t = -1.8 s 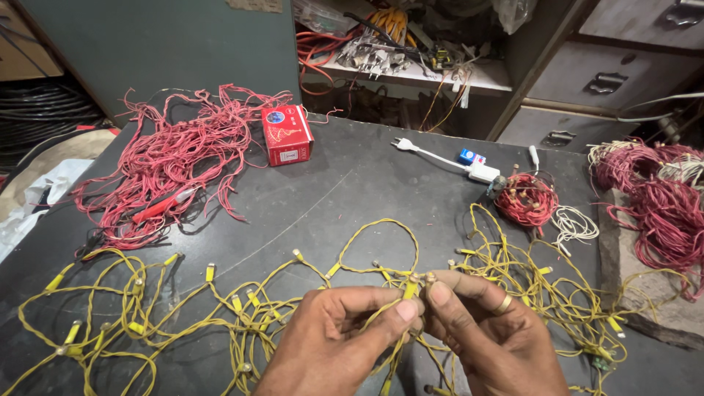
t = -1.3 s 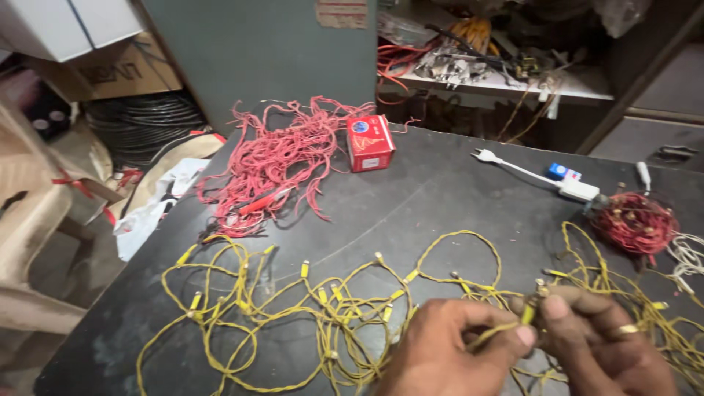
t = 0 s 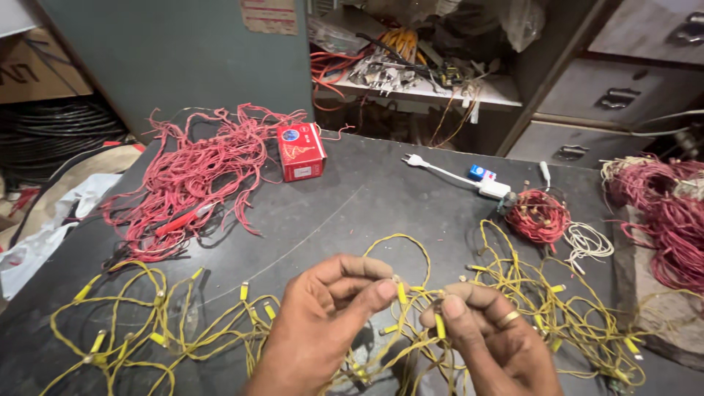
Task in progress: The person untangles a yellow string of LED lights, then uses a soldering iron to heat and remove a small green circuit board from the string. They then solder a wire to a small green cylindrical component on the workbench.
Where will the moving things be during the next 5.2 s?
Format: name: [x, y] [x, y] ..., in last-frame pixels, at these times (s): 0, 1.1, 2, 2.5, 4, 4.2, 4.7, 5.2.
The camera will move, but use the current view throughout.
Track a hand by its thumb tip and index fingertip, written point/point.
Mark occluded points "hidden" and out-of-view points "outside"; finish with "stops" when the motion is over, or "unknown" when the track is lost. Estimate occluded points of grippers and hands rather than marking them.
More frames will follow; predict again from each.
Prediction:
yellow LED string lights: [405, 308] [429, 311] [430, 316] [413, 316] [432, 314] [422, 319] [384, 313] [385, 318]
left hand: [387, 291]/[389, 279] [420, 307]/[411, 271] [417, 309]/[408, 278] [381, 280]/[369, 261] [433, 314]/[438, 311] [412, 302]/[418, 297] [334, 270]/[327, 261] [308, 266]/[300, 261]
right hand: [455, 312]/[447, 297] [457, 307]/[435, 304] [459, 311]/[438, 306] [458, 310]/[446, 298] [469, 312]/[459, 302] [477, 306]/[465, 297] [545, 282]/[534, 275] [554, 280]/[529, 274]

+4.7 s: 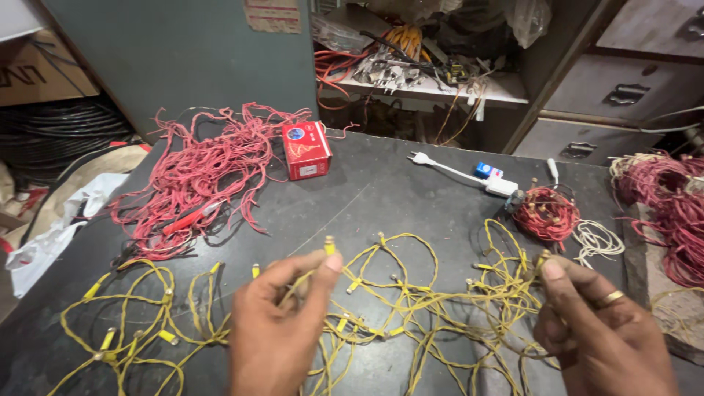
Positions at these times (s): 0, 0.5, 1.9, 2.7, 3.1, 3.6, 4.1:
yellow LED string lights: [385, 308] [386, 313] [368, 313] [393, 312] [379, 312] [384, 295] [381, 301]
left hand: [333, 263]/[327, 255] [307, 260]/[300, 255] [228, 251]/[224, 250] [381, 304]/[382, 306] [340, 289]/[339, 291] [248, 250]/[247, 248] [276, 260]/[283, 263]
right hand: [552, 278]/[541, 271] [561, 275]/[536, 269] [499, 376]/[502, 362] [433, 376]/[443, 304] [493, 333]/[500, 280] outside [527, 300]/[532, 267]

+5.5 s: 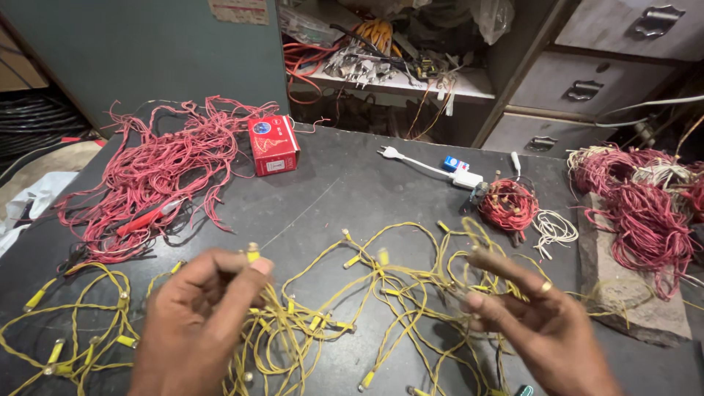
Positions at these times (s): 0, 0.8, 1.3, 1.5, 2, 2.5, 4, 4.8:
yellow LED string lights: [336, 303] [349, 298] [347, 302] [345, 302] [349, 300] [375, 295] [363, 302] [368, 298]
left hand: [256, 275]/[258, 278] [250, 267]/[250, 271] [257, 269]/[257, 274] [266, 268]/[263, 279] [265, 271]/[264, 277] [373, 314]/[377, 319] [300, 299]/[297, 296] [295, 300]/[290, 295]
right hand: [484, 306]/[482, 268] [467, 350]/[463, 336] [462, 349]/[460, 342] [411, 358]/[421, 356] [405, 325]/[398, 320] [422, 313]/[410, 310] [550, 284]/[563, 299] [534, 284]/[543, 289]

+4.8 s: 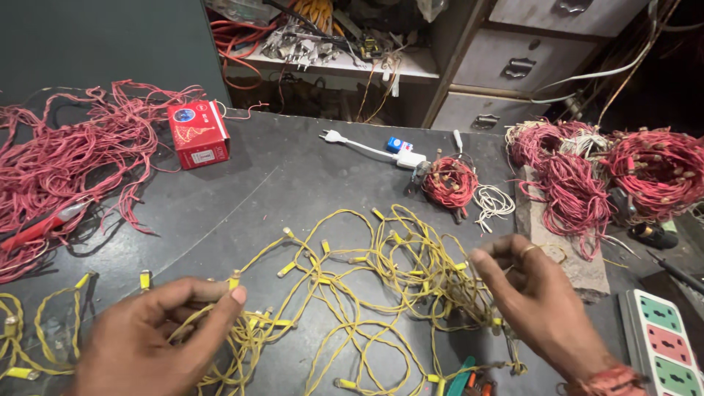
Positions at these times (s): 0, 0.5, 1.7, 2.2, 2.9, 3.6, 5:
yellow LED string lights: [319, 291] [318, 290] [311, 288] [307, 287] [304, 286] [304, 286] [312, 283]
small green circuit board: [512, 328] [512, 328] [512, 328] [512, 328] [512, 328] [512, 328] [439, 307]
left hand: [236, 303]/[231, 299] [233, 311]/[226, 305] [207, 292]/[191, 277] [211, 295]/[186, 279] [354, 312]/[348, 296] [469, 355]/[462, 350] [427, 308]/[434, 292]
right hand: [474, 260]/[483, 264] [437, 288]/[434, 278] [453, 328]/[447, 301] [517, 313]/[531, 317] [540, 339]/[552, 343] [513, 325]/[522, 327] [479, 292]/[456, 281]

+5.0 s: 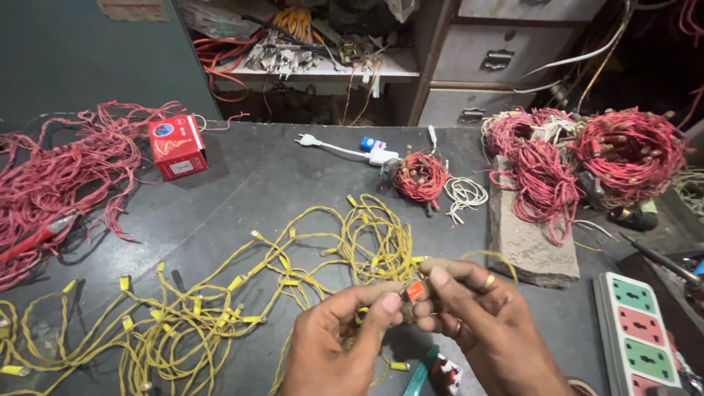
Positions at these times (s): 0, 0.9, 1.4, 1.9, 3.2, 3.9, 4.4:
small green circuit board: [408, 301] [413, 300] [425, 297] [424, 297] [403, 261] [440, 317] [441, 319]
left hand: [392, 302]/[402, 287] [398, 305]/[403, 294] [409, 307]/[423, 288] [406, 308]/[421, 288] [382, 297]/[399, 260] [399, 349]/[424, 324] [393, 348]/[416, 326]
right hand: [449, 285]/[429, 276] [445, 299]/[428, 289] [458, 295]/[438, 290] [456, 293]/[436, 289] [421, 302]/[401, 297] [483, 279]/[461, 287] [485, 298]/[483, 287]

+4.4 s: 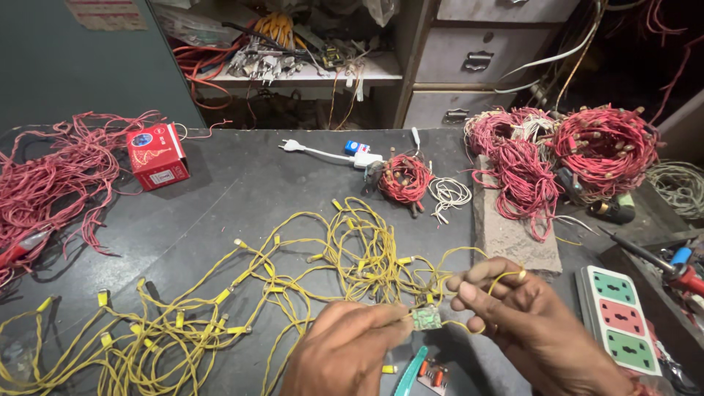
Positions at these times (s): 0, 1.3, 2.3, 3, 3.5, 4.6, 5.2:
small green circuit board: [426, 318] [418, 327] [460, 294] [488, 266] [485, 270] [496, 273] [483, 278]
left hand: [380, 350]/[401, 326] [377, 353]/[398, 325] [327, 280]/[344, 309] [278, 270]/[343, 297] [317, 333]/[329, 290] [298, 299]/[313, 303] [276, 289]/[279, 302]
right hand: [471, 296]/[469, 284] [423, 353]/[419, 290] [477, 322]/[472, 287] [492, 286]/[488, 259] [488, 289]/[487, 263] [501, 291]/[501, 266] [494, 305]/[493, 274]

